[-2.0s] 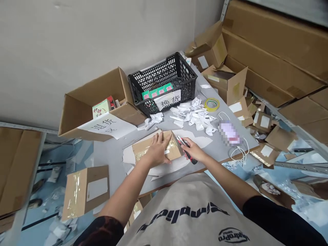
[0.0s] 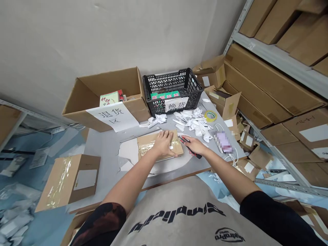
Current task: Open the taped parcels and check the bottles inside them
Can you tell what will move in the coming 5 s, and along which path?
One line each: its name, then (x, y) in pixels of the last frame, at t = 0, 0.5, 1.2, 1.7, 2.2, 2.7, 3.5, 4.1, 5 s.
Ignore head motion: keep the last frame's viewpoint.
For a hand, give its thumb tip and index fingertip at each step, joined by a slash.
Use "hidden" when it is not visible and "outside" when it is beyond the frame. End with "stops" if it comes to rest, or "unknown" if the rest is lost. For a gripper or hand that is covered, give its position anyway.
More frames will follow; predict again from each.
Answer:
red and black utility knife: (191, 147) (192, 147) (198, 148) (195, 148) (196, 149) (193, 149) (193, 145) stops
right hand: (183, 144)/(181, 136) (184, 145)/(181, 137) (189, 147)/(184, 140) (187, 146)/(182, 139) (189, 148)/(184, 141) (189, 147)/(184, 140) (187, 145)/(180, 142) (187, 146)/(180, 143) (185, 141)/(181, 135)

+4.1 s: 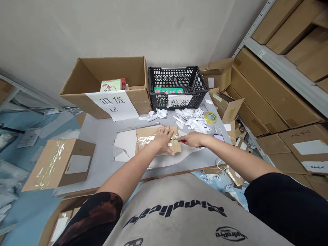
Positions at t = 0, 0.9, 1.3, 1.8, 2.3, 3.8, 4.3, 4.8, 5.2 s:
red and black utility knife: (191, 143) (191, 142) (189, 143) (191, 144) (190, 146) (187, 147) (191, 146) (174, 125) (175, 139)
left hand: (174, 156)/(173, 130) (173, 157)/(173, 130) (174, 156)/(172, 130) (174, 156)/(172, 130) (174, 156)/(172, 130) (174, 156)/(172, 130) (174, 155)/(173, 130) (158, 169)/(161, 168) (154, 144)/(147, 138)
right hand: (186, 143)/(179, 140) (185, 139)/(180, 133) (183, 140)/(178, 135) (183, 142)/(179, 137) (183, 142)/(179, 138) (182, 142)/(178, 137) (185, 142)/(182, 136) (170, 133)/(173, 127) (167, 145)/(172, 142)

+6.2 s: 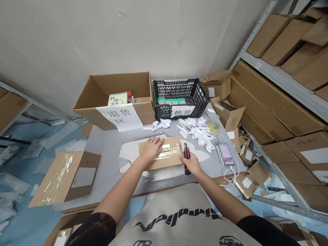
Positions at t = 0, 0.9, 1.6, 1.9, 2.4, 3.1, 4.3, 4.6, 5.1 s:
red and black utility knife: (187, 159) (192, 162) (191, 162) (190, 162) (193, 164) (192, 169) (189, 171) (191, 171) (193, 170)
left hand: (162, 146)/(163, 140) (172, 171)/(175, 145) (171, 172)/(174, 144) unknown
right hand: (180, 156)/(182, 155) (186, 159)/(184, 151) (183, 158)/(181, 150) (183, 159)/(181, 151) (185, 162)/(182, 154) stops

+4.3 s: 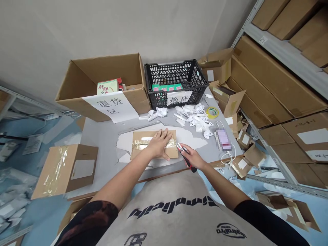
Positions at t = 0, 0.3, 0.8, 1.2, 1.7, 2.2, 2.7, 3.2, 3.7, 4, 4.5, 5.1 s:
red and black utility knife: (187, 158) (188, 158) (190, 157) (185, 146) (171, 145) (167, 146) (174, 143) (178, 144) (183, 143) (192, 144) (191, 145) (183, 143)
right hand: (182, 151)/(180, 144) (181, 152)/(179, 145) (182, 152)/(180, 145) (184, 147)/(178, 140) (169, 146)/(163, 143) (166, 146)/(159, 144) (177, 144)/(170, 145) (181, 144)/(173, 144) (181, 146)/(176, 143) (190, 146)/(184, 143) (185, 145)/(178, 140) (184, 144)/(177, 140)

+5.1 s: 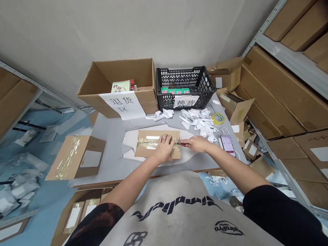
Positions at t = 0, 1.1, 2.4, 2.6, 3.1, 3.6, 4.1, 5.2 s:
red and black utility knife: (187, 145) (193, 152) (187, 154) (188, 152) (186, 151) (184, 153) (193, 150) (192, 153)
left hand: (171, 160)/(175, 144) (171, 161)/(176, 145) (171, 147)/(174, 135) (171, 147)/(174, 134) (171, 144)/(171, 137) (171, 142)/(171, 140) (176, 148)/(175, 139) (177, 161)/(179, 134)
right hand: (187, 145)/(181, 141) (187, 150)/(182, 144) (187, 155)/(185, 151) (189, 154)/(186, 150) (185, 155)/(183, 147) (184, 155)/(182, 147) (192, 150)/(189, 147) (188, 145)/(184, 142)

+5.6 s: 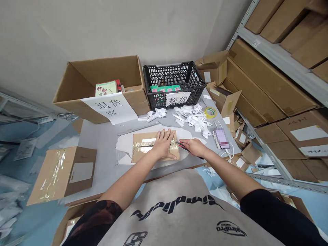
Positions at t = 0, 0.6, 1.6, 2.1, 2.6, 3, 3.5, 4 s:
left hand: (176, 160)/(173, 133) (176, 160)/(173, 133) (176, 157)/(174, 132) (176, 158)/(175, 133) (160, 148)/(158, 134) (161, 148)/(158, 135) (161, 147)/(159, 137) (165, 167)/(167, 161)
right hand: (184, 143)/(179, 142) (183, 142)/(179, 140) (182, 142)/(178, 140) (186, 141)/(181, 139) (185, 147)/(183, 139) (189, 150)/(189, 144) (162, 153)/(159, 136) (163, 146)/(158, 137)

